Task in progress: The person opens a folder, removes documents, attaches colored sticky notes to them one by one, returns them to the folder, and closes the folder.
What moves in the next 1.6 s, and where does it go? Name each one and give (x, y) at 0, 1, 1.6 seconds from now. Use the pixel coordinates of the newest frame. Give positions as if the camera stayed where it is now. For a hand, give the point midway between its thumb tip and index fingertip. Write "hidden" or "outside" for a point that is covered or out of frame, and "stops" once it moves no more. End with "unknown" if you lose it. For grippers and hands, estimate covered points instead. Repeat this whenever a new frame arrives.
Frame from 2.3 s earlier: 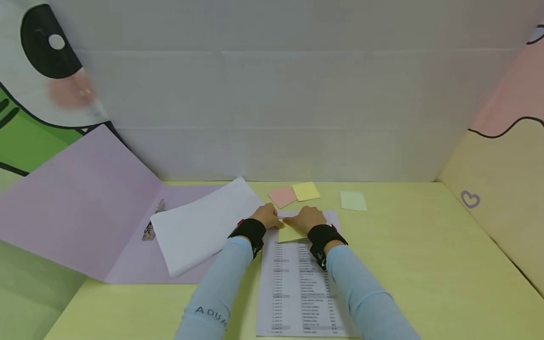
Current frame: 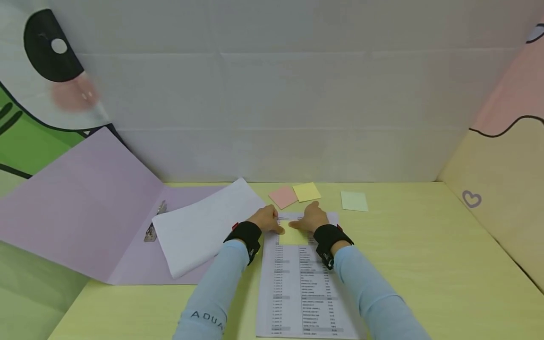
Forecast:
right hand: (295, 215) (294, 220) (303, 224)

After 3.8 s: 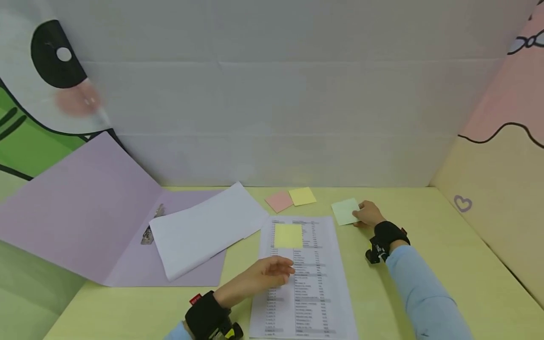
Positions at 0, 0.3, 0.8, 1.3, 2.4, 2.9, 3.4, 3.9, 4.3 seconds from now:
light green sticky note pad: (345, 212) (343, 200) (306, 225) (294, 248) (293, 253) (295, 254) (298, 257) (297, 261) (297, 265)
left hand: (283, 268) (285, 263) (280, 226) (286, 218) (289, 225) (292, 226) (296, 229) stops
right hand: (347, 210) (343, 207) (308, 228) (294, 250) (299, 258) (285, 270) (287, 271) (293, 267) (293, 266)

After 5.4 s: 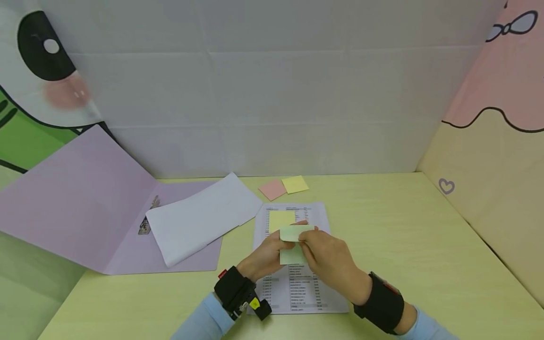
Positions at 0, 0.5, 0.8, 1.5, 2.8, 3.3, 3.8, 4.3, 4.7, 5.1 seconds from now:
light green sticky note pad: (294, 251) (294, 253) (294, 255) (297, 253) (297, 248) (297, 248) (297, 247) (307, 221) (318, 190) (327, 187)
light green sticky note: (295, 233) (298, 232) (299, 232) (299, 234) (306, 230) (315, 226) (326, 222) (339, 223) (354, 225) (371, 226)
left hand: (296, 233) (298, 233) (296, 233) (295, 234) (293, 234) (292, 233) (292, 232) (300, 212) (303, 187) (308, 184)
right hand: (292, 243) (286, 244) (287, 242) (293, 237) (304, 227) (313, 221) (323, 217) (336, 219) (350, 221) (367, 222)

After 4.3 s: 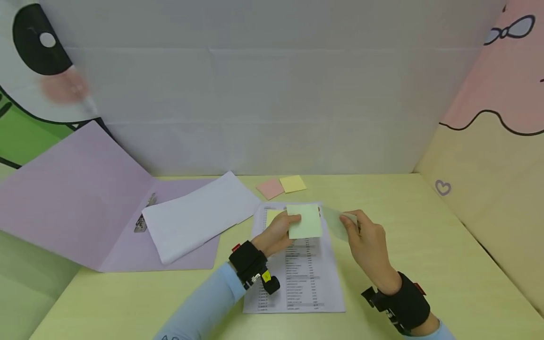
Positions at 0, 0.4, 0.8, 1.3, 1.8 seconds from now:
light green sticky note pad: (304, 221) (316, 190) (325, 187) (336, 185) (336, 185)
light green sticky note: (336, 223) (351, 225) (368, 226) (368, 228) hidden
left hand: (297, 211) (301, 187) (306, 184) (306, 177) unknown
right hand: (333, 219) (347, 221) (364, 222) (364, 223) unknown

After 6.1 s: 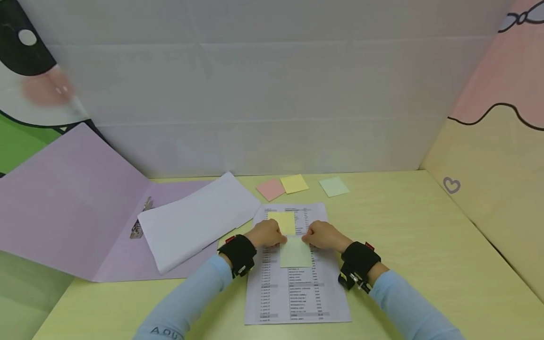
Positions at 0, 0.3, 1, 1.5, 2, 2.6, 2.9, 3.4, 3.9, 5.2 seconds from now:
right hand: (299, 241) (300, 241) (300, 240) (300, 240) (299, 240) (299, 240) (290, 238) (290, 238) (300, 237) (288, 241)

